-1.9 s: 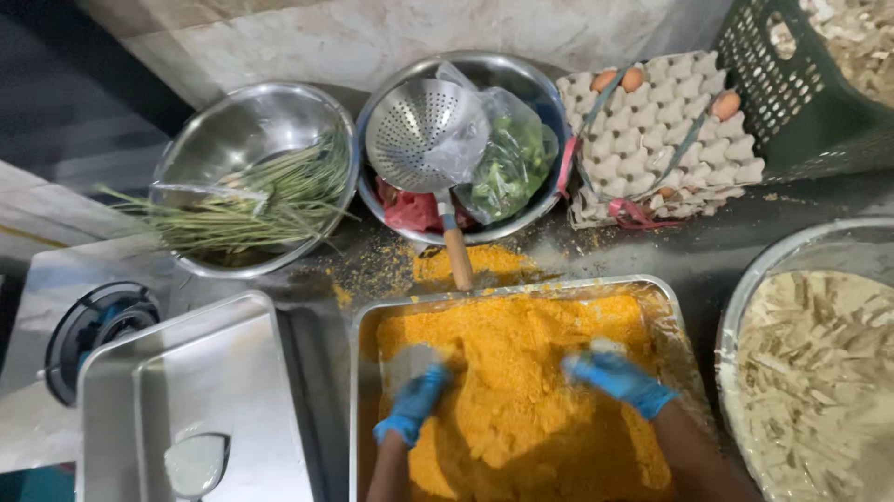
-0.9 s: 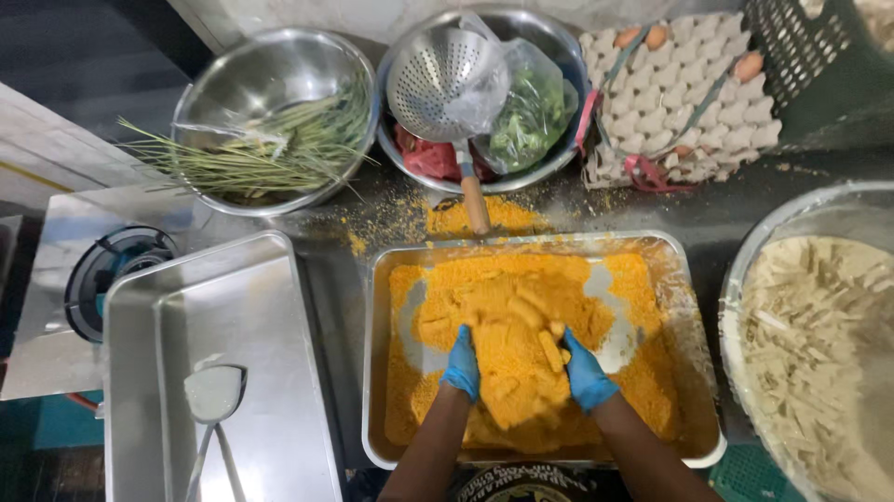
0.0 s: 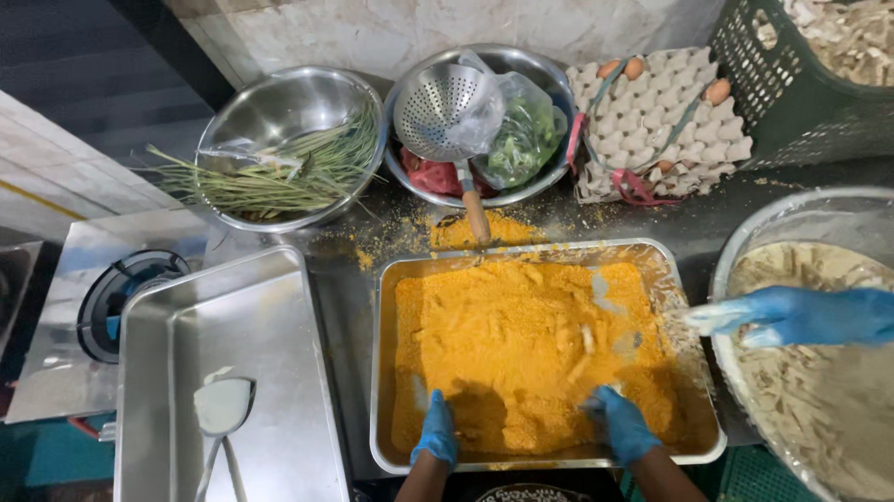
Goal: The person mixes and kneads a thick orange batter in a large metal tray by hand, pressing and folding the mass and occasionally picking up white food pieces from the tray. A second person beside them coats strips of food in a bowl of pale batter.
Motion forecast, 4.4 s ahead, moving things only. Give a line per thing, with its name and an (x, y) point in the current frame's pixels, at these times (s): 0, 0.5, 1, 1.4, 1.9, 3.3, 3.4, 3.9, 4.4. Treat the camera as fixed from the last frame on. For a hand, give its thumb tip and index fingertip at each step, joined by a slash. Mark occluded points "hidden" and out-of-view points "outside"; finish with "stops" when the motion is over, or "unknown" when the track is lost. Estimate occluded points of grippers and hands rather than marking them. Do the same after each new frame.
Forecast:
orange breadcrumb mixture with food strips: (514, 357) (536, 359) (525, 353) (528, 352) (515, 340) (514, 353) stops
left hand: (440, 382)/(465, 385) (498, 355)/(519, 352) (529, 393)/(543, 399) (493, 325)/(505, 319) (431, 276)/(433, 275) (431, 346)/(461, 347) (418, 354)/(439, 365) (462, 358)/(494, 358) (488, 398)/(506, 403)
right hand: (581, 367)/(563, 379) (615, 364)/(588, 359) (560, 377)/(533, 378) (590, 314)/(566, 311) (564, 262)/(553, 263) (579, 334)/(550, 339) (588, 342)/(566, 347) (567, 348)/(530, 345) (571, 374)/(561, 376)

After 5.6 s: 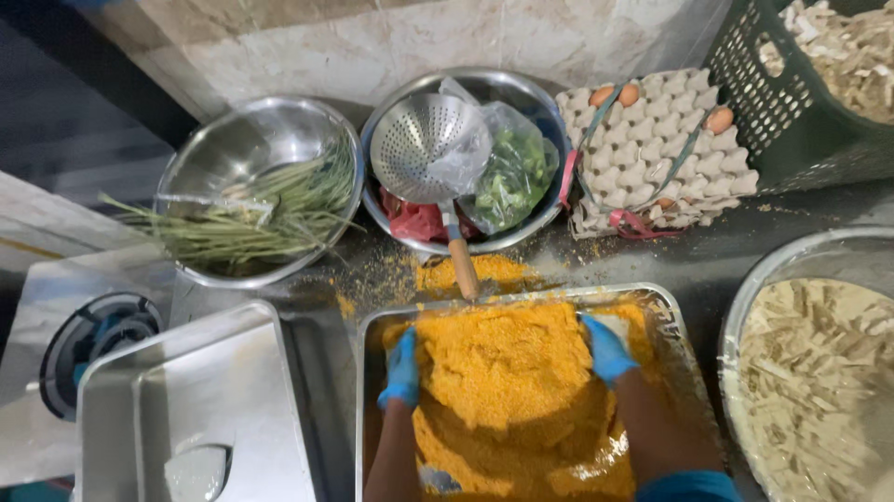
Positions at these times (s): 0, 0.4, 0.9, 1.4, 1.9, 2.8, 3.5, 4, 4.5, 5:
orange breadcrumb mixture with food strips: (508, 383) (508, 408) (515, 397) (519, 402) (516, 394) (513, 383) (512, 402) (514, 395) stops
left hand: (411, 326)/(417, 318) (405, 365)/(428, 366) (405, 384)/(413, 389) (473, 402)/(507, 391) (441, 426)/(450, 428) (408, 325)/(418, 316) (445, 392)/(478, 388) (427, 420)/(451, 426) (428, 367)/(451, 370) (449, 327)/(463, 333)
right hand: (566, 311)/(553, 304) (588, 355)/(579, 348) (614, 391)/(600, 386) (567, 387)/(531, 381) (595, 411)/(583, 412) (603, 300)/(594, 297) (572, 390)/(554, 393) (575, 411)/(560, 426) (586, 368)/(573, 380) (550, 316)/(552, 322)

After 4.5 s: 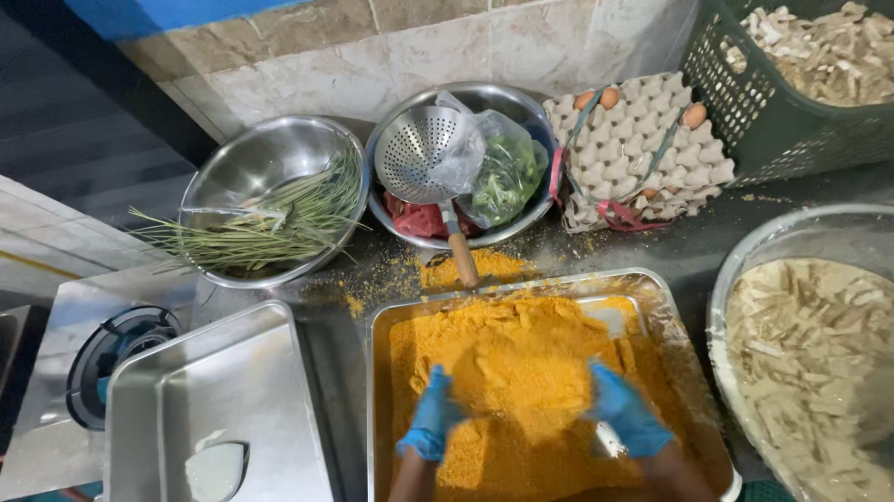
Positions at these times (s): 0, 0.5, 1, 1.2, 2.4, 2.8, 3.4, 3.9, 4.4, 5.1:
orange breadcrumb mixture with food strips: (517, 379) (518, 385) (513, 380) (515, 384) (516, 379) (521, 400) (522, 388) stops
left hand: (434, 363)/(456, 367) (453, 322)/(467, 330) (438, 382)/(462, 376) (408, 393)/(436, 400) (412, 317)/(417, 310) (446, 352)/(459, 360) (416, 366)/(428, 378) (469, 398)/(498, 381) (407, 392)/(426, 385) (470, 394)/(496, 380)
right hand: (586, 356)/(575, 370) (549, 308)/(552, 315) (579, 362)/(567, 370) (600, 383)/(592, 390) (592, 296)/(580, 298) (566, 338)/(559, 333) (594, 349)/(582, 352) (568, 376)/(538, 374) (608, 367)/(599, 362) (545, 396)/(528, 389)

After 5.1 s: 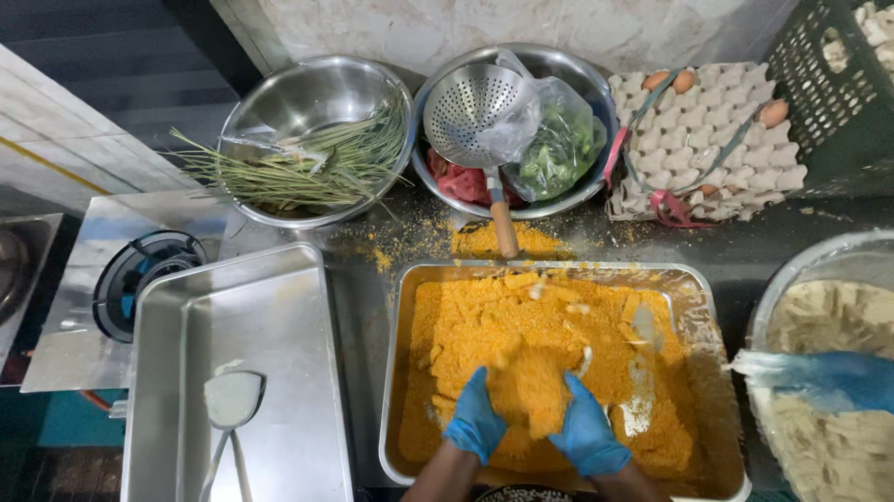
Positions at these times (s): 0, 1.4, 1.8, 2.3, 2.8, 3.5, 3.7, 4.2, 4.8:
left hand: (482, 365)/(509, 356) (477, 326)/(511, 325) (446, 361)/(453, 372) (443, 336)/(457, 342) (474, 278)/(476, 288) (473, 322)/(502, 324) (429, 345)/(435, 353) (477, 333)/(511, 326) (456, 387)/(453, 402)
right hand: (559, 378)/(542, 369) (584, 327)/(553, 332) (606, 366)/(601, 379) (609, 343)/(594, 348) (564, 281)/(545, 287) (583, 332)/(554, 328) (628, 361)/(627, 375) (584, 346)/(556, 338) (610, 398)/(594, 410)

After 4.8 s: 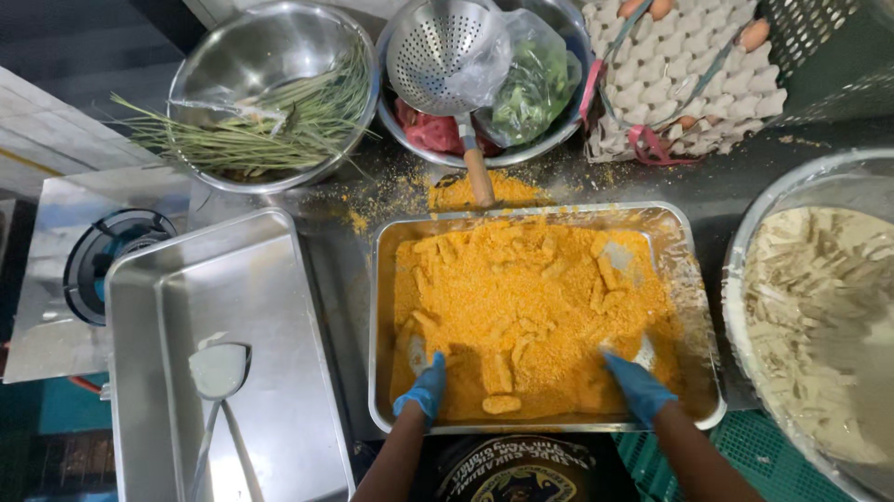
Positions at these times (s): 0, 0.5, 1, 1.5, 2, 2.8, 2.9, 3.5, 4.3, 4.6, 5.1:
left hand: (446, 344)/(444, 358) (473, 337)/(520, 337) (486, 301)/(499, 291) (470, 334)/(499, 349) (508, 326)/(538, 338) (464, 270)/(469, 269) (421, 275)/(418, 265) (439, 262)/(454, 263) (426, 322)/(434, 333) (447, 311)/(477, 300) (411, 246)/(421, 240)
right hand: (595, 341)/(581, 354) (547, 341)/(518, 339) (625, 311)/(612, 291) (558, 337)/(530, 341) (654, 313)/(627, 299) (551, 269)/(544, 273) (587, 251)/(576, 247) (563, 274)/(553, 273) (594, 334)/(578, 348) (572, 314)/(547, 309) (595, 236)/(583, 240)

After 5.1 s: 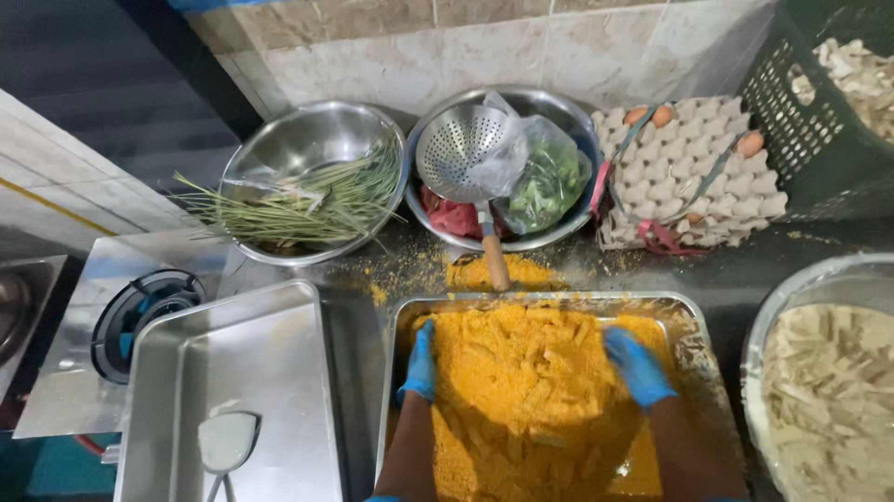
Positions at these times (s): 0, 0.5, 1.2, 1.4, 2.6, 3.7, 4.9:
orange breadcrumb mixture with food strips: (528, 390) (526, 409) (529, 401) (531, 403) (529, 404) (529, 390) (528, 394)
left hand: (427, 319)/(437, 312) (425, 374)/(433, 368) (450, 404)/(459, 419) (478, 396)/(505, 397) (472, 431)/(492, 442) (429, 324)/(429, 315) (468, 381)/(501, 369)
right hand: (609, 318)/(597, 320) (608, 359)/(595, 356) (595, 411)/(585, 424) (562, 395)/(543, 394) (571, 445)/(567, 451) (608, 324)/(596, 321) (575, 375)/(547, 363)

